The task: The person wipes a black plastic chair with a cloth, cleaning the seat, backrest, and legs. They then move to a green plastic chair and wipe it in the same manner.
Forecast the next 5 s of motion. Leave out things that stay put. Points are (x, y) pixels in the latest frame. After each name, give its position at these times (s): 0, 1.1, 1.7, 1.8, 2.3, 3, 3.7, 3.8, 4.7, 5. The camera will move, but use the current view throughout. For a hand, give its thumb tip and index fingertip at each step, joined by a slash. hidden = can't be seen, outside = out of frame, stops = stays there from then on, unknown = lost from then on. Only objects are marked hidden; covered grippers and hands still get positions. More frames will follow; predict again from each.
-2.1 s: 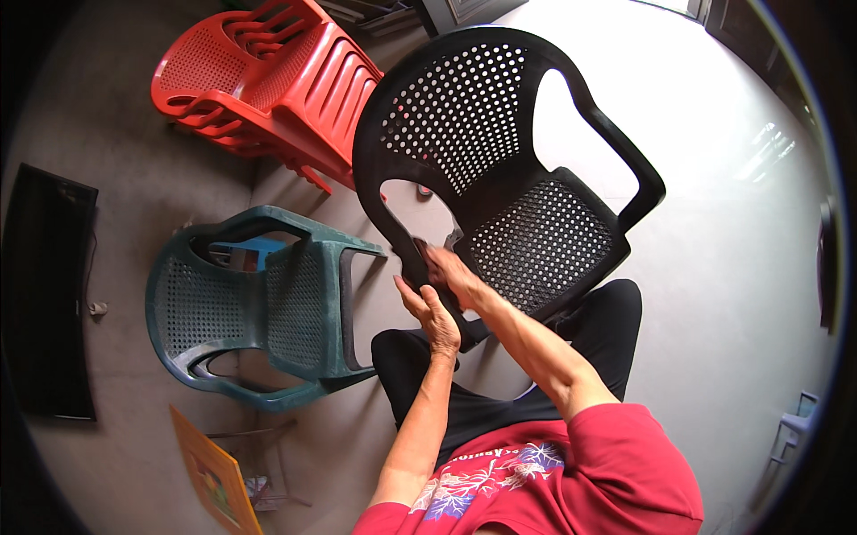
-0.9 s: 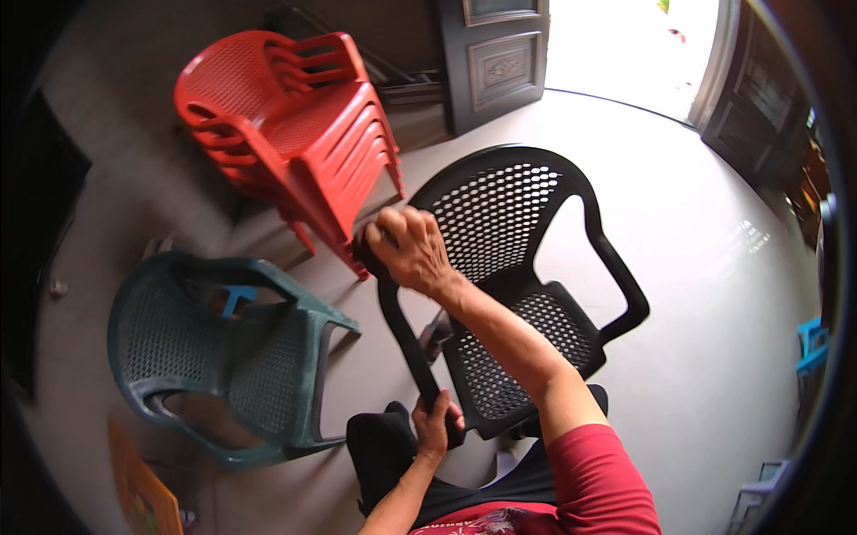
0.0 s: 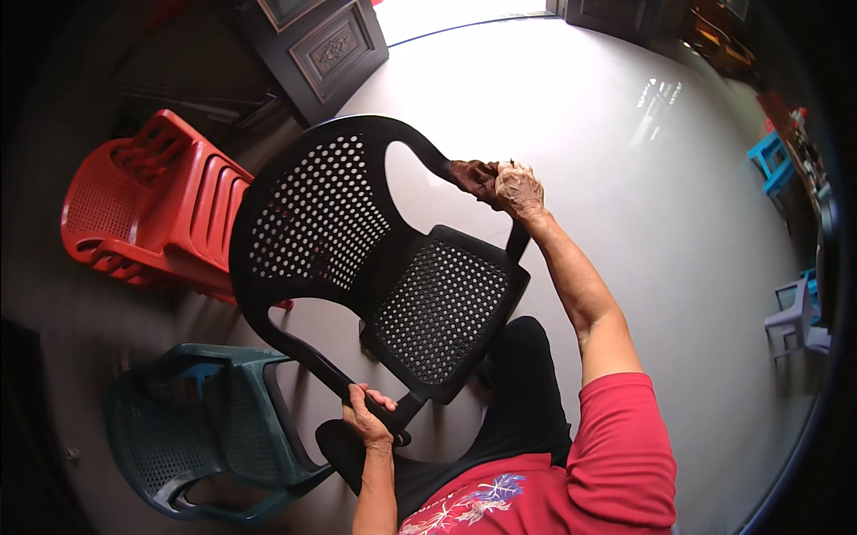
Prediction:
brown cloth: (482, 181) (485, 349) (491, 350) (493, 346) (491, 341) (520, 289) (422, 445) (410, 453) (403, 452) (410, 447)
left hand: (350, 387)/(365, 388) (337, 364)/(356, 366) (363, 364)/(382, 374) (361, 369)/(377, 376) (350, 362)/(371, 373) (327, 369)/(348, 377) (372, 394)/(356, 385) (386, 396)/(369, 384) (324, 385)/(294, 371) (226, 505)/(202, 505)
right hand: (494, 179)/(495, 170) (490, 340)/(482, 333) (494, 346)/(488, 345) (490, 345)/(487, 347) (483, 344)/(496, 338) (509, 297)/(519, 297) (418, 439)/(419, 435) (408, 455)/(404, 448) (400, 445)/(402, 438) (406, 439)/(405, 431)

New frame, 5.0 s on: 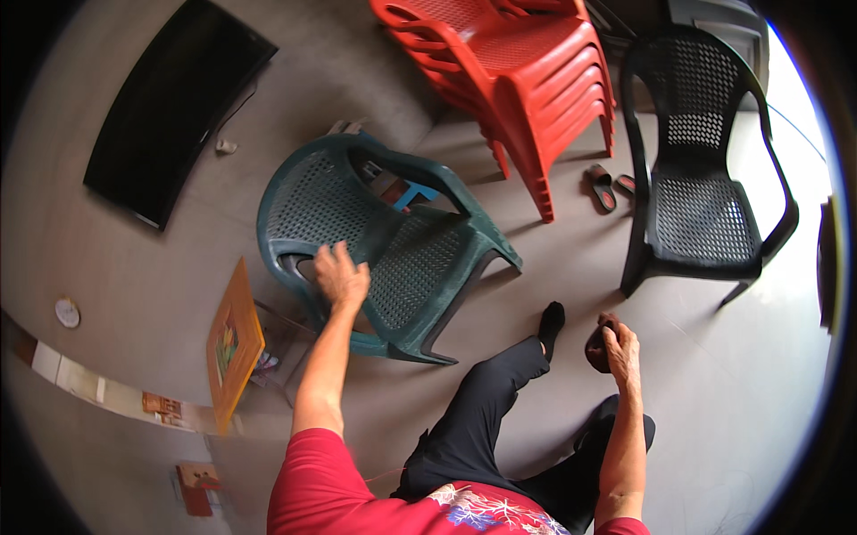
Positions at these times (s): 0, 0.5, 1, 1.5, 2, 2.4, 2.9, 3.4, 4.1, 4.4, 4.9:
green plastic armchair: (375, 241) (383, 242) (384, 240) (376, 243) (310, 207) (302, 197) (302, 212) (298, 196) (292, 178) (277, 186) (256, 178)
brown cloth: (600, 345) (613, 375) (558, 254) (454, 198) (416, 136) (469, 114) (492, 234) (461, 197) (456, 178) (431, 138) (364, 275)
left hand: (362, 265)/(340, 242) (344, 313)/(327, 314) (341, 314)/(330, 314) (334, 317)/(326, 317) (237, 298)/(240, 293) (182, 274)/(194, 266) (200, 261)/(209, 252) (227, 282)/(236, 271) (234, 287)/(243, 276) (228, 298)/(239, 287) (218, 239)/(220, 222)
right hand: (608, 328)/(608, 326) (617, 360)/(609, 361) (552, 237)/(561, 239) (445, 191)/(454, 171) (392, 126)/(421, 111) (417, 105)/(455, 91) (448, 188)/(496, 196) (424, 181)/(467, 162) (430, 156)/(477, 132) (405, 131)/(453, 99) (340, 292)/(341, 292)

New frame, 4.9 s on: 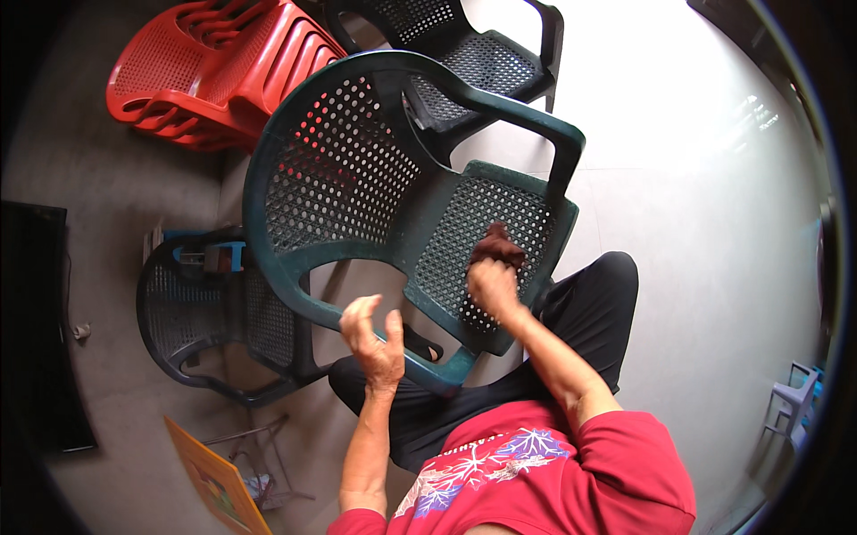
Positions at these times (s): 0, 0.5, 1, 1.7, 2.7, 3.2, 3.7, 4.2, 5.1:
brown cloth: (495, 251) (477, 207) (445, 198) (451, 178) (507, 191) (536, 249) (446, 237) (410, 283) (550, 212)
left hand: (395, 314)/(378, 299) (413, 318)/(409, 323) (420, 321)/(413, 324) (418, 322)/(412, 328) (411, 315)/(405, 321) stops
right hand: (480, 278)/(482, 277) (483, 233)/(478, 217) (418, 242)/(416, 228) (434, 196)/(443, 180) (518, 219)/(511, 193) (508, 291)/(510, 266) (438, 271)/(430, 246) (422, 321)/(406, 309) (547, 222)/(569, 210)

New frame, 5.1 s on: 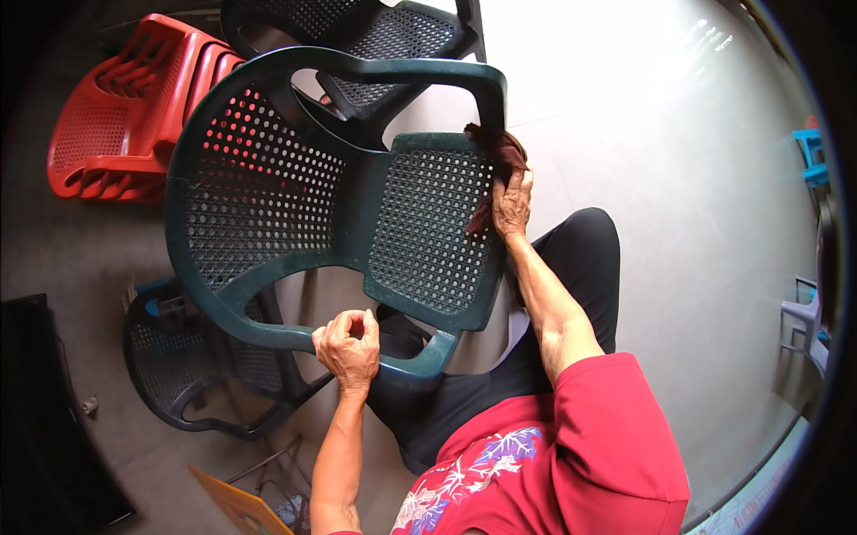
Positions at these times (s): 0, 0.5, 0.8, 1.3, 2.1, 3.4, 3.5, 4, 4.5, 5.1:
green plastic armchair: (359, 210) (352, 215) (352, 221) (348, 222) (353, 222) (348, 216) (347, 215) (341, 208) (346, 195) (339, 206)
brown cloth: (497, 167) (480, 268) (473, 300) (390, 354) (374, 355) (288, 318) (266, 320) (197, 203) (181, 192) (262, 89)
left hand: (367, 313)/(362, 320) (366, 306)/(361, 316) (361, 305)/(354, 308) (305, 321)/(284, 337) (295, 325)/(314, 308) (324, 331)/(326, 303) (318, 336)/(324, 317) (314, 329)/(336, 323) stops
right hand: (496, 178)/(518, 161) (474, 267)/(502, 268) (461, 313)/(463, 305) (418, 371)/(399, 366) (402, 379)/(388, 372) (321, 346)/(301, 336) (298, 347)/(280, 339) (209, 267)/(185, 242) (187, 245)/(164, 221) (234, 141)/(226, 105)

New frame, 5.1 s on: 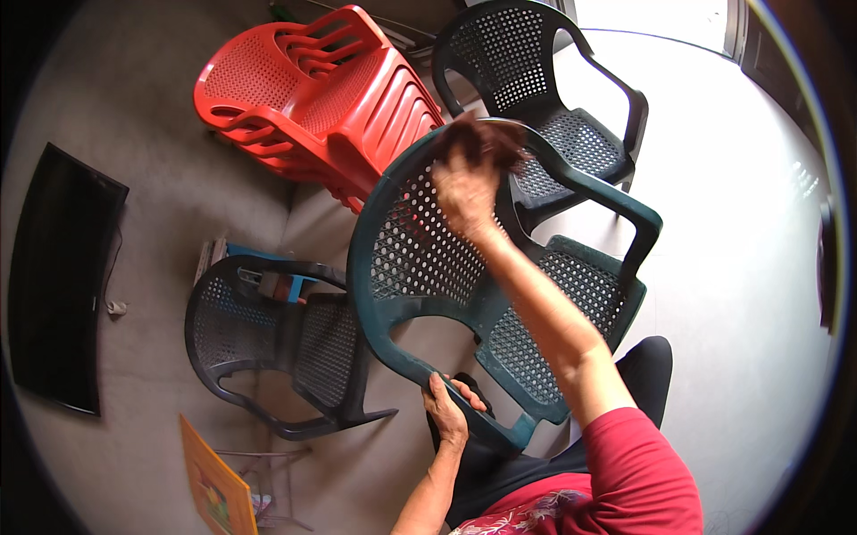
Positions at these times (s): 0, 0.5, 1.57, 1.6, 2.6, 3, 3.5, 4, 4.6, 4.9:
brown cloth: (479, 144) (404, 232) (427, 195) (434, 191) (464, 200) (529, 248) (468, 159) (407, 299) (485, 307) (413, 296)
right hand: (434, 175)/(442, 140) (389, 288)/(378, 261) (396, 237)/(399, 204) (401, 225)/(407, 193) (421, 221)/(448, 188) (502, 237)/(519, 239) (410, 185)/(440, 145) (397, 351)/(386, 322) (459, 324)/(466, 302) (404, 333)/(401, 309)

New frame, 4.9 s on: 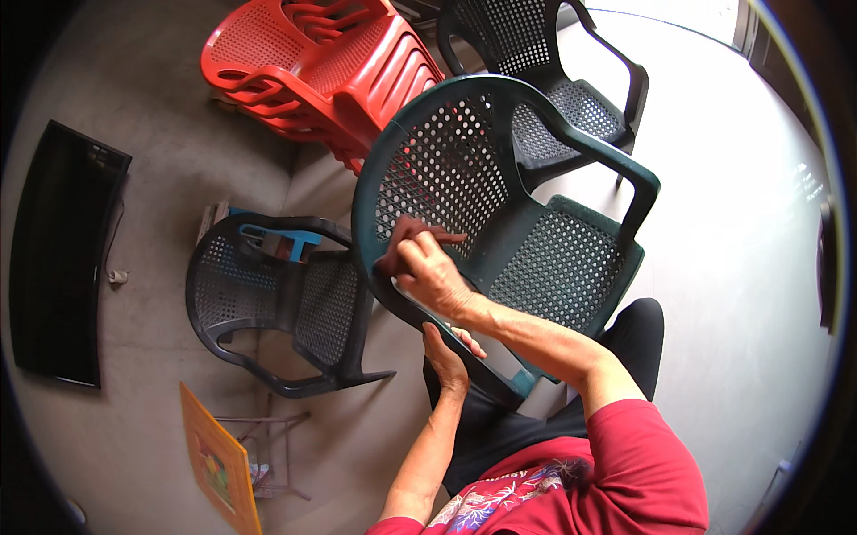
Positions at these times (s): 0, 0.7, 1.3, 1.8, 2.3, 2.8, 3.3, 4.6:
brown cloth: (412, 243) (362, 170) (440, 359) (563, 385) (399, 109) (518, 83) (575, 118) (650, 169)
left hand: (422, 322)/(455, 328) (422, 328)/(455, 320) (371, 353)/(408, 324) (320, 223)/(327, 209) (365, 111)/(386, 118) (401, 129)/(391, 125) (409, 127)/(399, 124) (403, 129)/(392, 120)
right hand: (402, 281)/(400, 255) (344, 213)/(349, 202) (472, 384)/(463, 376) (556, 378)/(548, 379) (400, 134)/(395, 102) (517, 97)/(519, 77) (568, 125)/(575, 123) (647, 181)/(651, 177)

